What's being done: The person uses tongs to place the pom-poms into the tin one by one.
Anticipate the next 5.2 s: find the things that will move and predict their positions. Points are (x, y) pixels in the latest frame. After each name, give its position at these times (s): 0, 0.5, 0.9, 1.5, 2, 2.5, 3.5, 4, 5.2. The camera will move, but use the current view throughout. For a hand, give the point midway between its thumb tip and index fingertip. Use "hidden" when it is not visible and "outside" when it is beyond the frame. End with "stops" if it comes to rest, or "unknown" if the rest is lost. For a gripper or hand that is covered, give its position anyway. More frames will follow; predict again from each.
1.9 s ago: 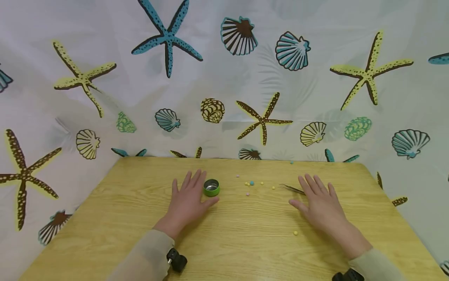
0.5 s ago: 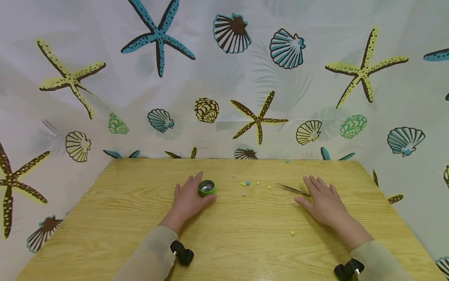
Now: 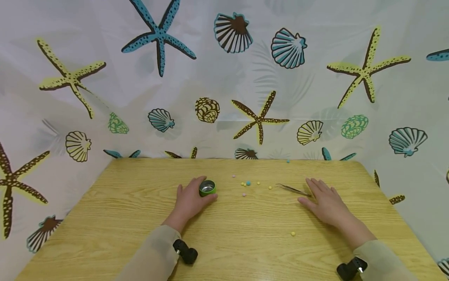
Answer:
small round green tin: (207, 188) (210, 189) (219, 191) (223, 194) (227, 197) (227, 197) (227, 196) hidden (227, 197)
metal tweezers: (295, 190) (295, 190) (295, 190) (295, 190) (295, 190) (294, 190) (300, 183) (304, 180) (307, 170)
left hand: (200, 181) (204, 183) (213, 186) (216, 188) (220, 189) stops
right hand: (282, 183) (283, 185) (283, 185) (281, 185) (281, 186) (277, 185) (283, 180) (286, 176) (284, 167)

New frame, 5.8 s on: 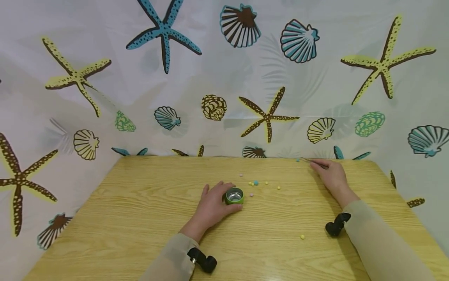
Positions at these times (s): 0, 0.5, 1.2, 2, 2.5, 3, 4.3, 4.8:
metal tweezers: (315, 162) (314, 162) (313, 162) (313, 162) (306, 168) (283, 178) (256, 191) (263, 187)
small blue pom-pom: (297, 160) (297, 160) (298, 160) (296, 159) (286, 165) (262, 177) hidden hidden
right hand: (291, 160) (290, 160) (290, 161) (290, 160) (283, 165) (263, 174) (239, 187) (245, 184)

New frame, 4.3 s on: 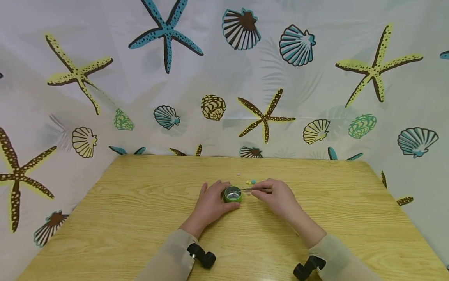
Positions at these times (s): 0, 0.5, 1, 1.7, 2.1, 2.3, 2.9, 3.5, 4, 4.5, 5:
metal tweezers: (254, 190) (260, 186) (288, 191) (313, 208) (319, 218) (317, 220) (317, 221) (317, 221) (316, 217) (308, 200) (288, 188)
yellow pom-pom: (299, 233) (299, 233) (299, 233) (299, 233) (299, 233) (299, 233) (299, 233) (299, 232) (298, 226) (288, 205) (268, 191)
right hand: (237, 185) (243, 182) (266, 187) (288, 201) (296, 210) (296, 212) (295, 214) (295, 214) (294, 210) (286, 194) (268, 185)

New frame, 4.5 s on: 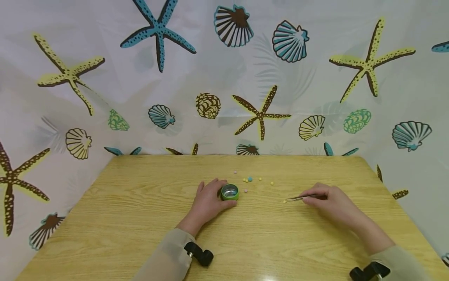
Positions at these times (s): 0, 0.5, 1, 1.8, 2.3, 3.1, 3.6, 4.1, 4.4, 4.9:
metal tweezers: (304, 197) (284, 185) (263, 182) (249, 187) (251, 184) (254, 168) (251, 168) stops
yellow pom-pom: (284, 201) (265, 188) (244, 184) (232, 191) hidden hidden hidden hidden hidden hidden
right hand: (282, 191) (265, 182) (246, 179) (233, 182) (234, 181) (236, 167) stops

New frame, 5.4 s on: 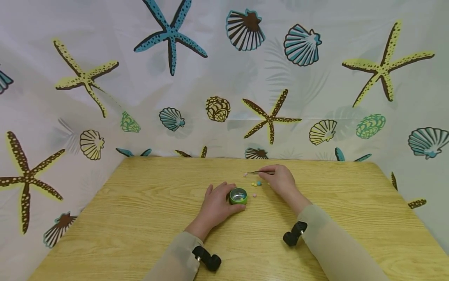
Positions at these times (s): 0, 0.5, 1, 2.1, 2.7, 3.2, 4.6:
metal tweezers: (260, 172) (266, 173) (266, 179) (267, 181) (286, 177) (280, 178) (276, 181)
right hand: (244, 169) (248, 170) (248, 176) (249, 178) (266, 173) (260, 174) (257, 177)

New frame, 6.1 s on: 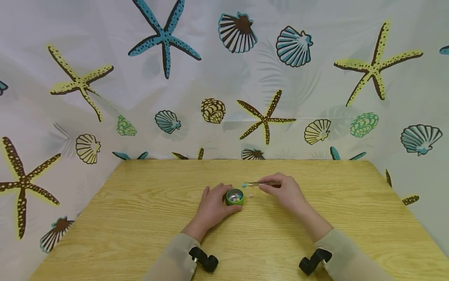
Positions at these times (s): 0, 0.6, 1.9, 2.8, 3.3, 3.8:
metal tweezers: (262, 183) (256, 190) (271, 180) (295, 182) stops
larger blue pom-pom: (244, 185) (238, 194) hidden hidden hidden hidden
right hand: (244, 180) (237, 186) (252, 177) (273, 178) (274, 181) (274, 182)

